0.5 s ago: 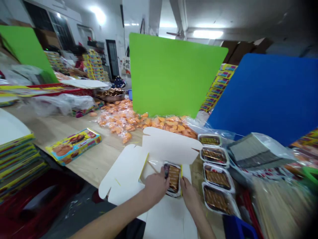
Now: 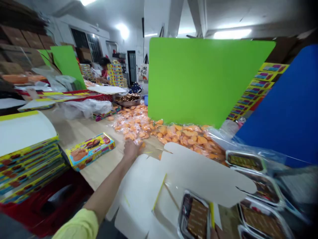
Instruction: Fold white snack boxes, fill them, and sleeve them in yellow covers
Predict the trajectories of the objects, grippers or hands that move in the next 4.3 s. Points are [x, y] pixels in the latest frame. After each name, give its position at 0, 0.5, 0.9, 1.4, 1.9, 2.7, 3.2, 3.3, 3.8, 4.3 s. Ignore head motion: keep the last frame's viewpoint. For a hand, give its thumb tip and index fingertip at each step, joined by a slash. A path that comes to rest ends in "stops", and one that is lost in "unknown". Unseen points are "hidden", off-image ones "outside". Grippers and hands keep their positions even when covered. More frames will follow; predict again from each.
white snack box with yellow printed outside: [176, 190] [171, 188] [169, 186] [151, 180] [153, 181] [161, 186] [162, 190] [162, 192] [164, 194] [163, 206]
clear bag of orange pieces: [136, 143] [128, 144] [155, 177] [148, 191] [148, 191] [148, 191] [148, 191] [148, 191] hidden hidden
small wrapped orange piece: hidden hidden hidden [205, 161] [217, 168] hidden hidden hidden hidden hidden
left hand: [140, 140]/[132, 137] [134, 140]/[130, 136] [159, 176]/[160, 176] [141, 176]/[143, 168] [141, 180]/[140, 167] [140, 157]/[137, 149] [146, 171]/[148, 160] [146, 173]/[148, 163] [138, 203]/[149, 181] [135, 215]/[150, 195]

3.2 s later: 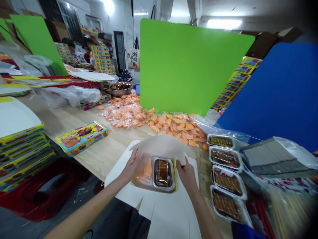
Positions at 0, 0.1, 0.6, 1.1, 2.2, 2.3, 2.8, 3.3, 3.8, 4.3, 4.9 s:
white snack box with yellow printed outside: [155, 169] [155, 170] [157, 172] [156, 181] [158, 174] [157, 174] [158, 175] [158, 175] [157, 174] [156, 176] [164, 177]
left hand: [141, 153]/[143, 145] [141, 156]/[143, 148] [135, 180]/[144, 162] [132, 189]/[145, 173] [142, 167]/[146, 168] [142, 166]/[146, 165] [134, 153]/[124, 163] [134, 164]/[129, 172] [140, 167]/[140, 163] [139, 174]/[143, 163] [154, 178]/[161, 178]
right hand: [178, 160]/[177, 156] [178, 163]/[175, 159] [174, 180]/[175, 164] [174, 191]/[173, 173] [187, 173]/[180, 165] [182, 180]/[180, 166] [178, 179]/[179, 167] [178, 180]/[180, 167] [176, 172]/[180, 173] [177, 184]/[175, 174] [179, 180]/[176, 169]

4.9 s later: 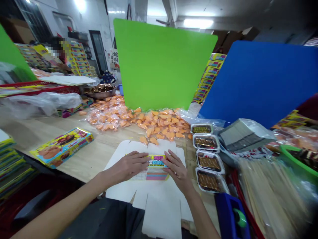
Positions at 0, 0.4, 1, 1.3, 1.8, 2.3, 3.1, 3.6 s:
white snack box with yellow printed outside: [152, 167] [157, 165] [159, 166] [158, 167] [160, 167] [160, 165] [143, 144] [58, 137]
strip of clear tape: hidden hidden outside outside outside [164, 165] hidden hidden
left hand: [143, 170]/[149, 169] [148, 164]/[155, 162] [150, 167]/[157, 163] [149, 166]/[156, 163] [155, 169]/[158, 163] [154, 166]/[156, 165] [130, 157]/[137, 152] [71, 151]/[75, 145]
right hand: [166, 168]/[161, 158] outside/[248, 238] outside outside outside [163, 161]/[170, 162] [156, 174]/[164, 175] [156, 176]/[159, 177]

